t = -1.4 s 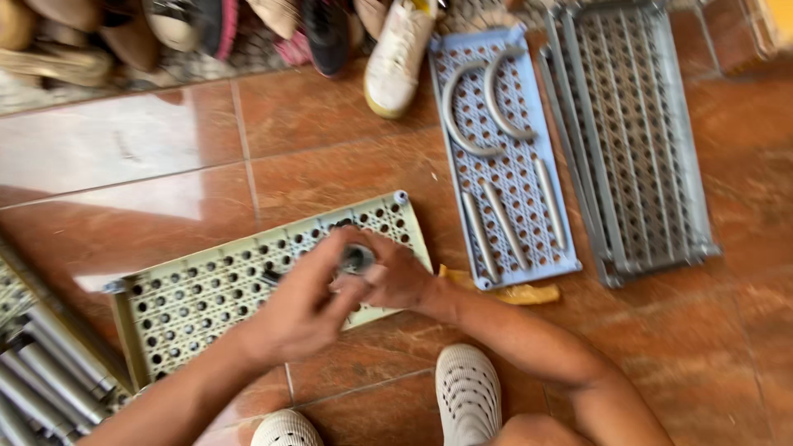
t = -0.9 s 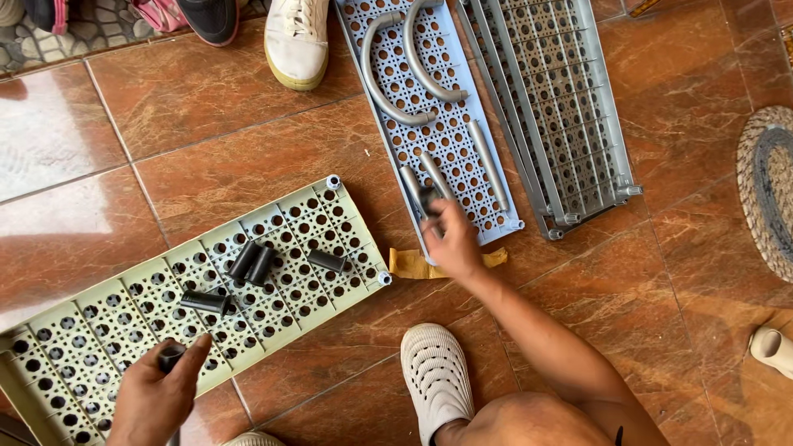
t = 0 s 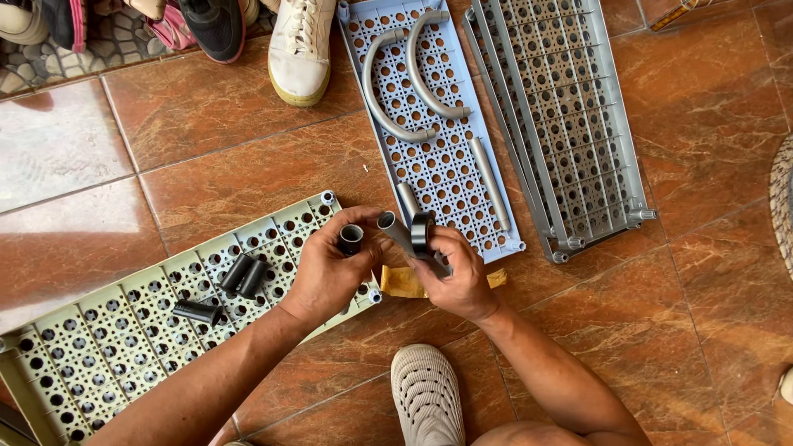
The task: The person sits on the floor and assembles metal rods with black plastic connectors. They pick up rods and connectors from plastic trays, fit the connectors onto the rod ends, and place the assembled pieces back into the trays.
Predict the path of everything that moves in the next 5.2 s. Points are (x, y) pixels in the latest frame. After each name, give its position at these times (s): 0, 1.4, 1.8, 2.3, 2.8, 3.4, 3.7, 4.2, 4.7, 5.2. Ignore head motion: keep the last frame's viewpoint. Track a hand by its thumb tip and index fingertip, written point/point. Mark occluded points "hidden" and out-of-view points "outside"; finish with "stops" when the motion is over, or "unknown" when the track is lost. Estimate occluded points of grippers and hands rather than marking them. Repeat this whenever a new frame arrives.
silver metal rod with black end: (351, 239) (332, 274) (327, 274) (288, 291) (322, 280) (334, 250) stops
plain silver metal rod: (413, 245) (407, 287) (396, 279) (428, 252) (426, 254) (389, 292) (404, 291) (319, 340) (245, 338) (266, 341)
black tape roll: (421, 235) (413, 272) (414, 268) (436, 231) (433, 230) (393, 264) (409, 263) (326, 310) (302, 305) (311, 291)
left hand: (387, 246)/(383, 216) (380, 296)/(385, 281) (370, 293)/(382, 270) (289, 231)/(302, 220) (304, 224)/(306, 236) (360, 276)/(357, 275) (369, 322)/(360, 318) (318, 318)/(332, 320) (272, 344)/(271, 332) (300, 327)/(296, 294)
right hand: (410, 257)/(423, 243) (416, 306)/(421, 281) (415, 301)/(421, 282) (424, 260)/(431, 239) (425, 251)/(430, 233) (391, 291)/(391, 270) (401, 292)/(403, 273) (333, 346)/(324, 314) (320, 342)/(301, 312) (323, 331)/(315, 306)

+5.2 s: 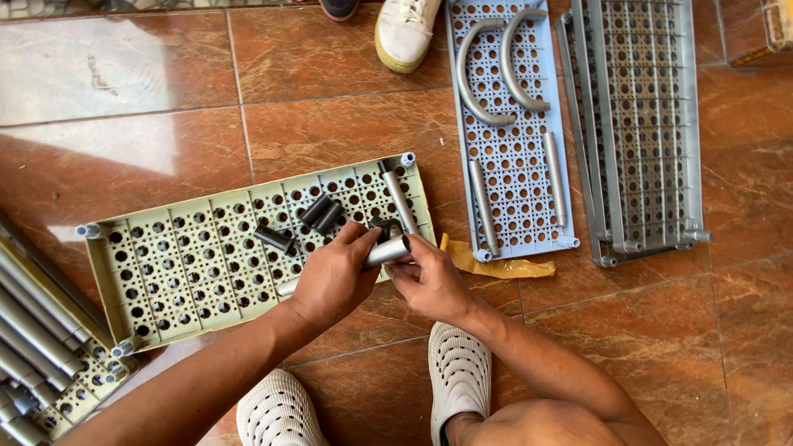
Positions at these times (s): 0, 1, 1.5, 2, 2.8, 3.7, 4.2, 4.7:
silver metal rod with black end: (400, 204) (400, 204) (400, 204) (400, 204) (395, 229) (400, 241) (399, 246) (411, 231)
plain silver metal rod: (347, 266) (339, 296) (342, 296) (363, 261) (348, 225) (349, 229) (349, 226) (329, 243)
black tape roll: (389, 233) (384, 277) (386, 278) (402, 253) (406, 207) (413, 222) (409, 226) (418, 207)
left hand: (375, 263)/(377, 232) (367, 286)/(365, 291) (374, 291)/(368, 292) (374, 265)/(373, 268) (373, 206)/(375, 192) (380, 208)/(382, 206) (386, 210)/(380, 218) (365, 222)/(363, 219)
right hand: (391, 273)/(387, 249) (388, 308)/(385, 296) (389, 310)/(385, 296) (399, 269)/(398, 256) (402, 241)/(404, 213) (407, 256)/(407, 225) (405, 263)/(404, 230) (411, 234)/(416, 211)

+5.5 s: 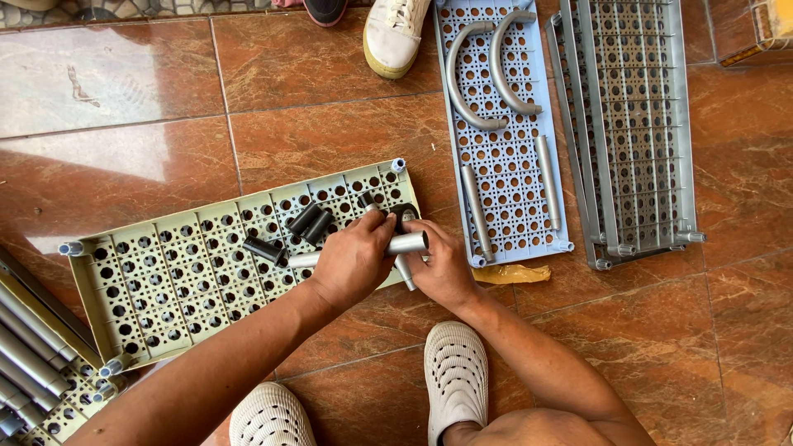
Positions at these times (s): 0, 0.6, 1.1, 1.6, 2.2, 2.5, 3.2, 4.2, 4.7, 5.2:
plain silver metal rod: (358, 251) (357, 247) (367, 239) (356, 241) (352, 236) (356, 230) (370, 252) (363, 253) stops
black tape roll: (404, 217) (403, 217) (406, 207) (405, 210) (403, 212) (409, 207) (431, 199) (418, 207) (425, 201) (419, 208)
left hand: (389, 247)/(392, 215) (384, 239)/(387, 220) (389, 243)/(396, 210) (387, 237)/(388, 220) (386, 234)/(378, 234) (394, 230)/(383, 225) (405, 220)/(415, 227) (398, 228)/(400, 237) (405, 226)/(411, 233) (399, 229)/(399, 240)
right hand: (403, 249)/(404, 227) (401, 249)/(404, 227) (404, 239)/(405, 222) (401, 239)/(402, 224) (401, 243)/(400, 230) (406, 237)/(405, 225) (422, 221)/(430, 212) (421, 226)/(420, 220) stops

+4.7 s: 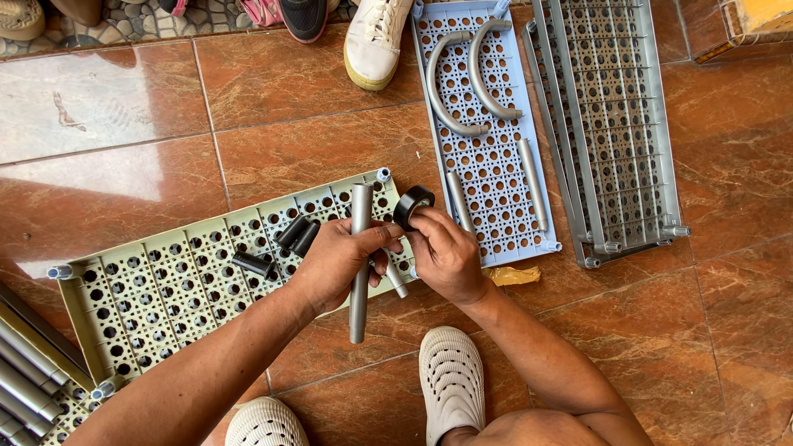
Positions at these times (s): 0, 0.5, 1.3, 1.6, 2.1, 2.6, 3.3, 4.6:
plain silver metal rod: (359, 263) (354, 260) (349, 259) (349, 255) (356, 250) (358, 249) (347, 247) (345, 270)
black tape roll: (413, 207) (407, 214) (406, 214) (405, 218) (403, 217) (397, 216) (384, 224) (396, 240)
left hand: (393, 232)/(400, 240) (388, 236)/(388, 246) (384, 231)/(387, 241) (382, 232)/(378, 248) (384, 228)/(378, 242) (382, 229)/(381, 244) (371, 222)/(370, 234) (370, 248)/(370, 258)
right hand: (409, 229)/(411, 218) (406, 232)/(408, 222) (405, 231)/(404, 223) (403, 235)/(402, 227) (397, 239)/(402, 224) (396, 238)/(395, 225) (389, 246)/(397, 208) (390, 253)/(391, 240)

